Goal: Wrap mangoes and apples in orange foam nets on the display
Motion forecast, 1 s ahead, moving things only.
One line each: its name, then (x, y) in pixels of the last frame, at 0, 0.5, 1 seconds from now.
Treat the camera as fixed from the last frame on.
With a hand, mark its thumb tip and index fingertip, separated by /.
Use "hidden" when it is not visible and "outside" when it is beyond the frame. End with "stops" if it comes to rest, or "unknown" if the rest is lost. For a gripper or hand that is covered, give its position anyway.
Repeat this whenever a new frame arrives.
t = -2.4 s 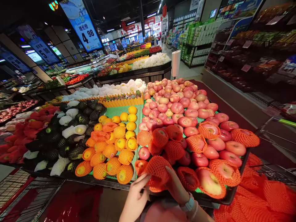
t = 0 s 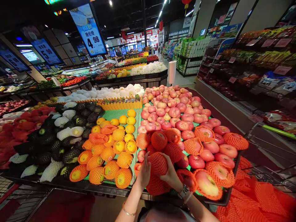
left hand: (150, 161)/(150, 153) (158, 185)/(155, 176) (151, 174)/(152, 175)

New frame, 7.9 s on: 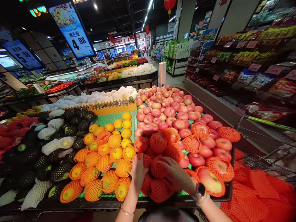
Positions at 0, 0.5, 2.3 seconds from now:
apple in orange foam net: (159, 166) (159, 167) (166, 166)
left hand: (147, 165)/(144, 153) (147, 169)/(143, 154) (197, 187)/(194, 175)

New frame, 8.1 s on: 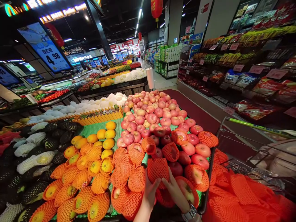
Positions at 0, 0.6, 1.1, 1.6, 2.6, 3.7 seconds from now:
orange foam net: (158, 171) (170, 196) (159, 183) (152, 170) (152, 166) (152, 167)
left hand: (160, 178)/(157, 165) (172, 204)/(169, 182) (158, 192)/(154, 172) (160, 184)/(144, 162) (145, 170)/(150, 160) (155, 174)/(154, 163)
right hand: (162, 176)/(158, 165) (165, 178)/(162, 181) (173, 166)/(166, 159) (152, 172)/(153, 162) (152, 163)/(154, 158) (232, 221)/outside

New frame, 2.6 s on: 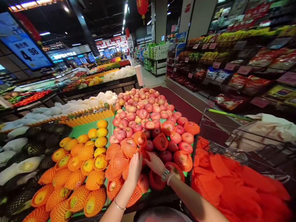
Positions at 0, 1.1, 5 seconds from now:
left hand: (138, 163)/(142, 153) (147, 163)/(146, 154) unknown
right hand: (144, 154)/(145, 150) (211, 193)/(213, 195) unknown

